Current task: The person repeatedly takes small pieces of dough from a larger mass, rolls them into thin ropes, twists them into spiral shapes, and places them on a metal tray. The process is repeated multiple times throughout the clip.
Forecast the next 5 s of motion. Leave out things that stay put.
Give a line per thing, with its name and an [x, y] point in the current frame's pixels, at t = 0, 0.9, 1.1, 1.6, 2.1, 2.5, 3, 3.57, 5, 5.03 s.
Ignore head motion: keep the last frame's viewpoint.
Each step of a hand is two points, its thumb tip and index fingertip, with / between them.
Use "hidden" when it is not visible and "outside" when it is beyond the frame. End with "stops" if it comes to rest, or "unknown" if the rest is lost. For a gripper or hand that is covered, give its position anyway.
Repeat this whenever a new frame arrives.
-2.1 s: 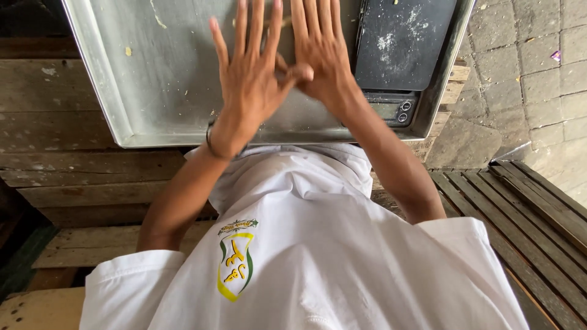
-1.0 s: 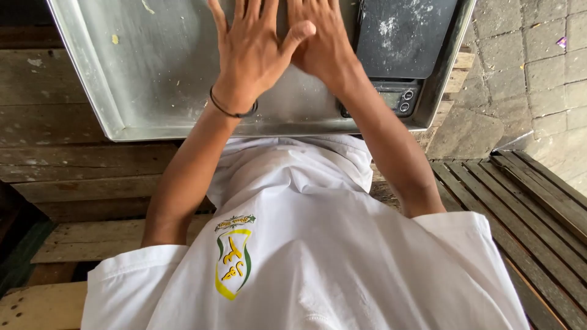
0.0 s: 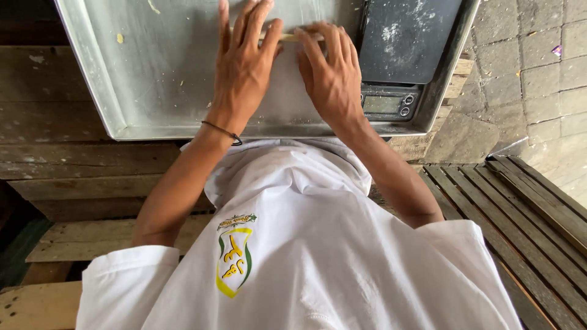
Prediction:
thin dough rope: [286, 38] [311, 57] [315, 59] [309, 51] [306, 48] [311, 51] [318, 56] [320, 46] [304, 46] [305, 46]
left hand: [276, 41]/[277, 28] [313, 70]/[319, 38] [320, 69]/[322, 40] [318, 54]/[311, 35] [308, 38]/[298, 28] [305, 33]/[296, 23] [298, 34]/[291, 23] [299, 43]/[299, 20] [265, 34]/[259, 16] [267, 36]/[261, 17]
right hand: [301, 51]/[299, 34] [321, 61]/[327, 43] [298, 76]/[326, 46] [313, 62]/[318, 44] [303, 57]/[311, 40] [327, 54]/[324, 38] [318, 84]/[311, 64] [320, 59]/[342, 37] [330, 64]/[329, 48] [333, 61]/[329, 47]

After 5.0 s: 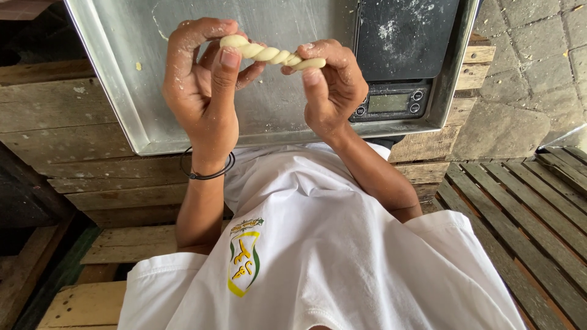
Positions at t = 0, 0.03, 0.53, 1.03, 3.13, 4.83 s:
thin dough rope: [272, 55] [273, 55] [264, 53] [210, 38] outside outside
left hand: [231, 49]/[227, 33] [232, 51]/[228, 34] [218, 49]/[217, 33] [179, 41]/[178, 28] outside outside
right hand: [309, 68]/[307, 53] [312, 65]/[308, 52] [308, 68]/[308, 49] [243, 50]/[237, 36] unknown

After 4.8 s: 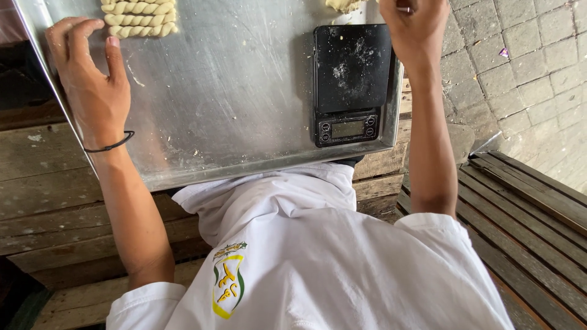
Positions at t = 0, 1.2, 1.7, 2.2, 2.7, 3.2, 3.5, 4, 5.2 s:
small dough lump: [404, 10] [349, 74] stops
left hand: [109, 37]/[102, 26] [112, 39]/[102, 26] [106, 40]/[90, 23] [109, 42]/[96, 27] [107, 42]/[94, 28] [107, 39]/[93, 24] [108, 38]/[96, 25] stops

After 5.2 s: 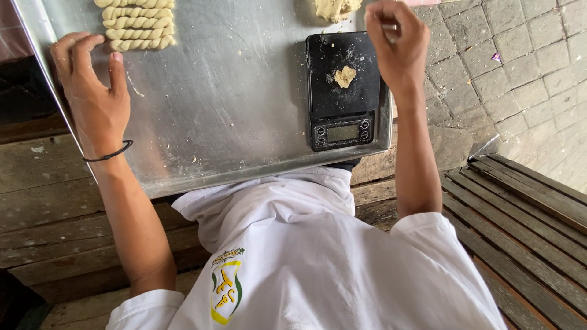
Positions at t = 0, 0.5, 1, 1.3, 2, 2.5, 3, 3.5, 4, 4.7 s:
small dough lump: [345, 76] [346, 79] [294, 122] [270, 133] [275, 161] [280, 147] [251, 150] [245, 132] [256, 134] [248, 134]
left hand: [112, 53]/[102, 41] [107, 58]/[98, 44] [277, 149]/[268, 124] [277, 148]/[262, 127] [285, 175]/[294, 157] [287, 161]/[287, 139] [246, 156]/[251, 138] [257, 140]/[244, 118] [268, 144]/[254, 118] [252, 144]/[246, 119]
right hand: [370, 18]/[367, 19] [348, 85]/[349, 66] [293, 127]/[300, 103] [272, 143]/[282, 130] [276, 139]/[273, 161] [293, 133]/[271, 147] [311, 96]/[304, 106] outside outside [349, 23]/[349, 15]

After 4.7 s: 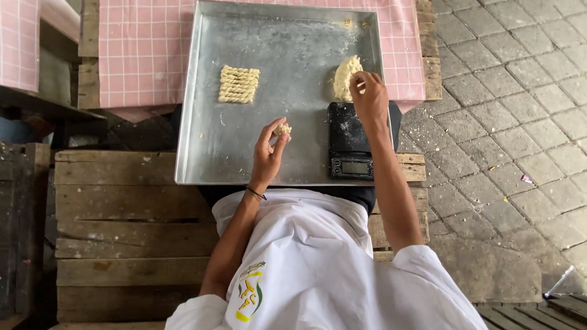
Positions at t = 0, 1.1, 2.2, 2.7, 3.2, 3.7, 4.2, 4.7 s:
small dough lump: [283, 130] [292, 140] [299, 149] [308, 148] [287, 150] [303, 152] [293, 154] [292, 143]
left hand: [284, 135]/[283, 119] [292, 141]/[293, 137] [303, 152]/[310, 139] [306, 165]/[305, 136] [283, 150]/[284, 147] [291, 156]/[302, 143] [289, 155]/[290, 145] [289, 147]/[293, 131]
right hand: [351, 83]/[351, 80] [300, 137]/[298, 141] [305, 145]/[295, 162] [303, 143]/[306, 168] [296, 157]/[285, 171] [295, 153]/[307, 170] [308, 145]/[301, 170] [293, 154]/[293, 147]

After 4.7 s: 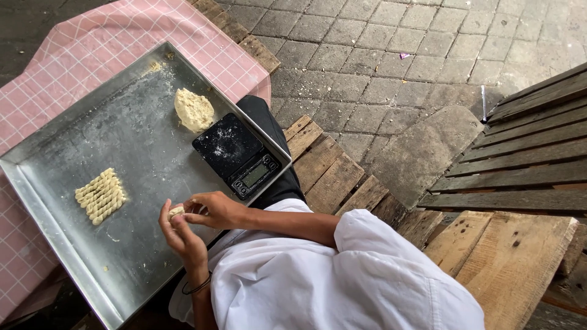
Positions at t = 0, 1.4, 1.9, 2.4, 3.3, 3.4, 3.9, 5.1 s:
small dough lump: [176, 212] [178, 215] [177, 216] [155, 227] [184, 215] [183, 216] [181, 217] [173, 222]
left hand: [174, 219]/[168, 202] [186, 207]/[190, 208] [182, 212]/[186, 207] [159, 225]/[165, 218] [188, 218]/[180, 205] [181, 221]/[178, 209] [180, 217]/[181, 203] [175, 217]/[186, 212]
right hand: [184, 221]/[184, 212] [194, 151]/[196, 145] [202, 119]/[202, 118] [181, 207]/[179, 204] [192, 208]/[199, 222] [191, 212]/[198, 223] [189, 217]/[184, 206] [194, 120]/[193, 120]

